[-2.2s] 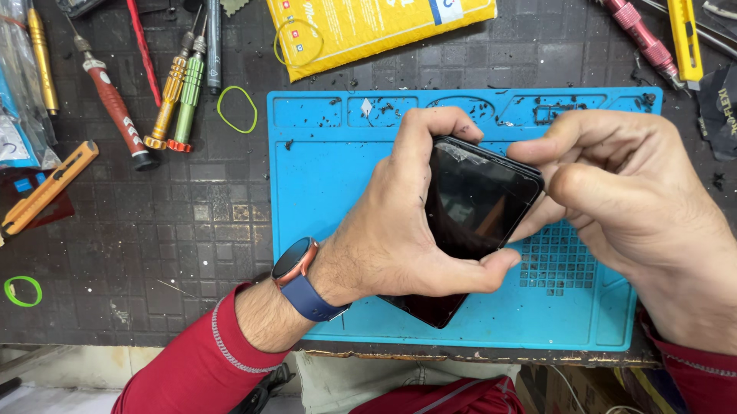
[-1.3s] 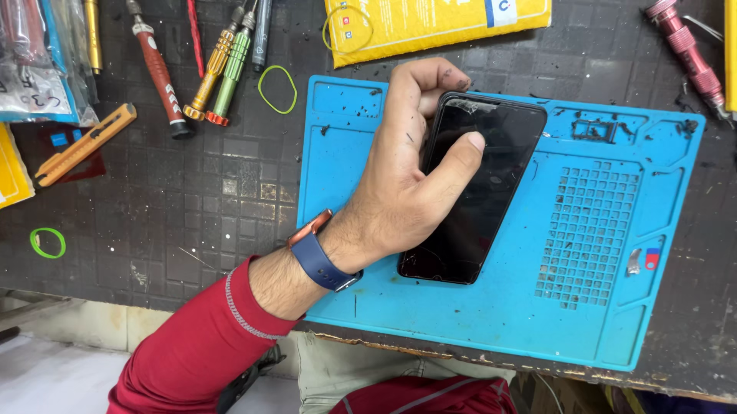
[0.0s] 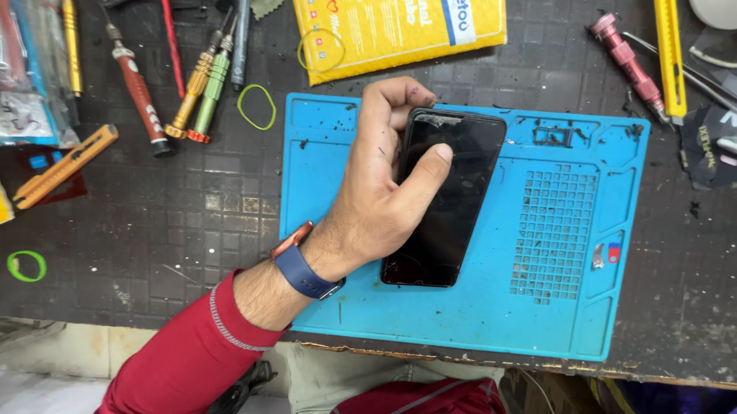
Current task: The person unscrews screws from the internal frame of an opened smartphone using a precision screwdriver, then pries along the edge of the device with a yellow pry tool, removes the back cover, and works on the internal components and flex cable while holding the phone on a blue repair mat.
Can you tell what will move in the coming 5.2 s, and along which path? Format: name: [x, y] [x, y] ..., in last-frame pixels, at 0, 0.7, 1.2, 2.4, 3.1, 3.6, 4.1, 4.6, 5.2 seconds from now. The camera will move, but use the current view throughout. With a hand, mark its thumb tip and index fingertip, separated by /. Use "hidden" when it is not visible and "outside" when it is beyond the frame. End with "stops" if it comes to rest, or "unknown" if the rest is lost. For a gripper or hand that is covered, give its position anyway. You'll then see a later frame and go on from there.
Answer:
black smartphone: [443, 198] [470, 172] [481, 164] [484, 184] [489, 215] [497, 212] [491, 213] [493, 220] [495, 232]
dark blue phone housing frame: [443, 198] [470, 172] [481, 164] [484, 184] [489, 215] [506, 183] [504, 188] [509, 202] [518, 220]
left hand: [441, 154]/[422, 105] [453, 144]/[448, 110] [499, 231]/[444, 83] [481, 247]/[469, 105] [450, 257]/[511, 125] [445, 214]/[494, 150] [439, 219]/[497, 155] [464, 194]/[507, 171] [472, 210]/[517, 185]
right hand: [678, 349]/[689, 308] [605, 210]/[601, 159] [551, 148]/[536, 122] [557, 168]/[541, 140] [569, 237]/[520, 142] [563, 258]/[548, 177] [566, 232]/[556, 190] [577, 238]/[569, 218] [565, 241]/[566, 225]

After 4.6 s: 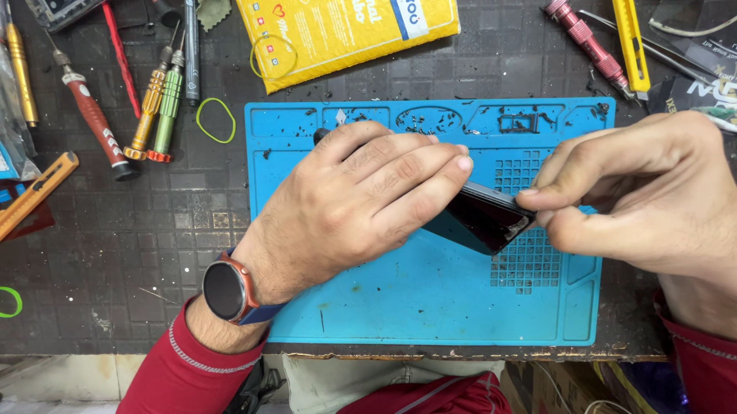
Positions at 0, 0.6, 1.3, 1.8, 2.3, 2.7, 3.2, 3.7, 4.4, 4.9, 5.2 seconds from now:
black smartphone: [461, 213] [465, 224] [493, 120] [391, 147] [391, 137] [372, 140] [386, 160] [394, 161] [466, 190] [473, 188] [474, 194]
dark blue phone housing frame: [474, 193] [486, 210] [559, 121] [393, 146] [397, 137] [372, 140] [388, 160] [397, 161] [509, 168] [514, 167] [518, 170]
left hand: [425, 190]/[460, 162] [435, 205]/[473, 176] [443, 224]/[347, 70] [442, 214]/[363, 74] [437, 202]/[390, 90] [409, 196]/[372, 75] [399, 209]/[398, 98] [427, 259]/[381, 74] [456, 248]/[401, 109] [459, 250]/[407, 107] [455, 252]/[417, 110]
right hand: [550, 223]/[539, 203] [540, 227]/[538, 211] [513, 209]/[563, 203] [471, 233]/[459, 192] [475, 222]/[460, 190] [466, 228]/[452, 195] [459, 234]/[465, 203] [452, 243]/[460, 207] [476, 249]/[477, 200] [482, 240]/[489, 206] [493, 239]/[499, 198]

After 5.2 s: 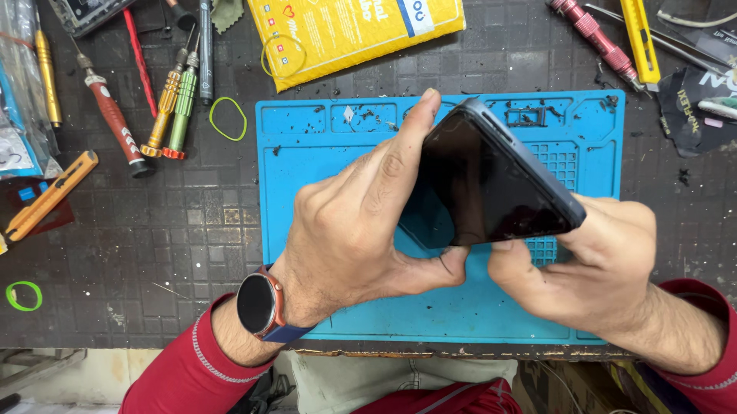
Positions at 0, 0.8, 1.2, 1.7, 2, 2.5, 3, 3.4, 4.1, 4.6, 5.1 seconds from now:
black smartphone: [481, 184] [493, 186] [455, 154] [463, 162] [453, 172] [446, 203] [458, 206] [470, 204] [423, 190] [431, 193] [425, 199]
dark blue phone housing frame: [526, 159] [556, 159] [514, 105] [520, 118] [519, 143] [490, 151] [502, 153] [513, 143] [442, 187] [448, 189] [449, 200]
left hand: [463, 242]/[423, 95] [453, 226]/[424, 97] [431, 221]/[415, 72] [431, 233]/[425, 83] [404, 233]/[442, 91] [395, 252]/[465, 128] [400, 244]/[469, 139] [412, 249]/[477, 132] [391, 211]/[464, 127] [393, 201]/[475, 148] [401, 195]/[477, 151]
right hand: [502, 232]/[507, 189] [549, 226]/[606, 163] [542, 167]/[541, 124] [558, 163]/[540, 129] [548, 193]/[512, 105] [533, 185]/[502, 146] [540, 157]/[523, 151] [561, 154]/[534, 132] [509, 171]/[522, 89] [504, 162]/[520, 102] [515, 143]/[518, 130]

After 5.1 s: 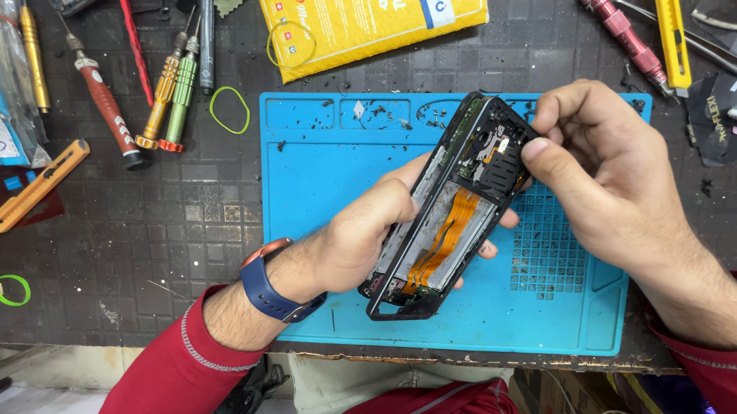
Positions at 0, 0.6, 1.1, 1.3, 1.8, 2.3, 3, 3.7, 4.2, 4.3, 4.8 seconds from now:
black smartphone: [438, 205] [437, 199] [442, 195] [441, 195] [431, 183] [432, 181] [444, 217] [461, 206] [459, 211] [458, 211] [447, 207]
dark blue phone housing frame: [461, 205] [466, 200] [489, 224] [497, 231] [570, 183] [673, 241] [597, 19] outside outside stops
orange flex cable: [444, 239] [445, 233] [447, 226] [446, 225] [435, 211] [436, 211] [447, 243] [459, 237] [458, 238] [454, 236] [451, 231]
yellow padded packet: [372, 26] [372, 26] [372, 26] [372, 26] [372, 26] [372, 26] [372, 26] [358, 10] [369, 11] stops
left hand: [414, 201]/[494, 156] [418, 196]/[494, 149] [414, 198]/[482, 158] [413, 189]/[485, 155] [395, 170]/[469, 136] [401, 172]/[468, 131] [420, 201]/[498, 170] [408, 172]/[510, 151] [411, 163]/[504, 150] [411, 157]/[505, 149] [397, 144]/[484, 139]
right hand: [533, 149]/[538, 135] [534, 147]/[543, 121] [545, 144]/[538, 129] [555, 153]/[549, 141] [640, 106]/[636, 110] [732, 58]/[699, 75] [705, 50]/[679, 42] [593, 97]/[662, 2] [577, 119]/[607, 26] [576, 120]/[605, 42] [551, 151]/[571, 132]

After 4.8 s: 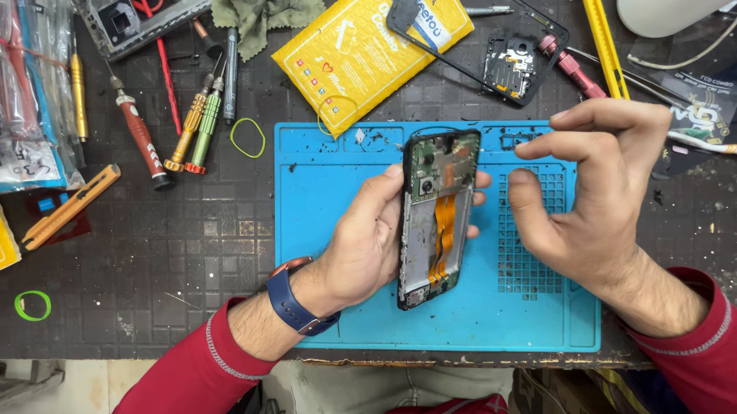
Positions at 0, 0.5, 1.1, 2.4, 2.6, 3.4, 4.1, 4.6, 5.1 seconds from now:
black smartphone: [439, 216] [469, 215] [411, 224] [430, 236] [433, 240] [429, 241] [430, 246] [437, 253] [437, 258]
orange flex cable: [443, 237] [434, 240] [422, 243] [434, 256] [437, 260] [436, 256] [437, 262] [444, 263] [444, 271]
left hand: [395, 163]/[467, 158] [449, 200]/[456, 154] [360, 137]/[461, 147] [390, 151]/[475, 161] [398, 160]/[477, 157] [387, 160]/[460, 150] [393, 162]/[466, 153] [422, 197]/[469, 154] [433, 210]/[466, 163]
right hand: [523, 167]/[536, 150] [508, 195]/[505, 182] [482, 214]/[465, 214] [469, 218]/[471, 205] [479, 213]/[483, 191] [463, 226]/[463, 207] [457, 229]/[470, 214] [460, 232]/[451, 222] [453, 234]/[459, 220]

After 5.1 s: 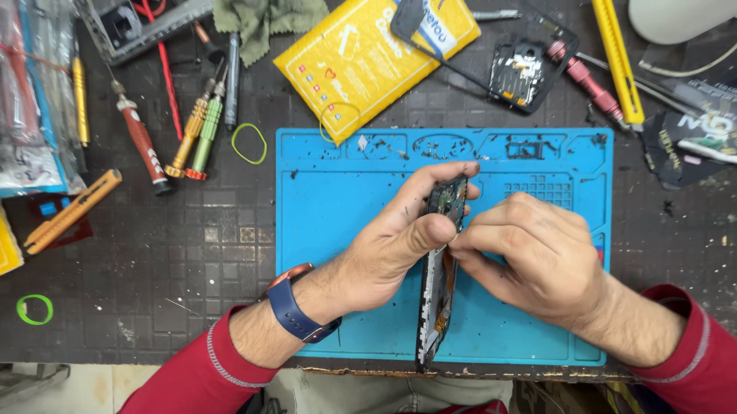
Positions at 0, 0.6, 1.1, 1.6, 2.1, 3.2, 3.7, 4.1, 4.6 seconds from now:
black smartphone: [440, 271] [446, 262] [457, 270] [456, 272] [456, 274] [413, 226] stops
orange flex cable: [447, 285] [458, 275] [474, 277] [481, 296] hidden [480, 267] [481, 279] [497, 283] [496, 294]
left hand: [435, 225]/[471, 173] [423, 223]/[464, 155] [433, 298]/[453, 162] [440, 299]/[443, 169] [447, 290]/[438, 173] [351, 146]/[412, 123] [346, 140]/[412, 122] [352, 139]/[419, 127] [358, 138]/[423, 125]
right hand: [456, 246]/[463, 234] [462, 236]/[473, 221] [482, 236]/[490, 219] [465, 245]/[474, 229] [468, 232]/[470, 217] [468, 278]/[449, 254] [456, 294]/[446, 269] [451, 303]/[444, 291] [445, 313]/[440, 300]

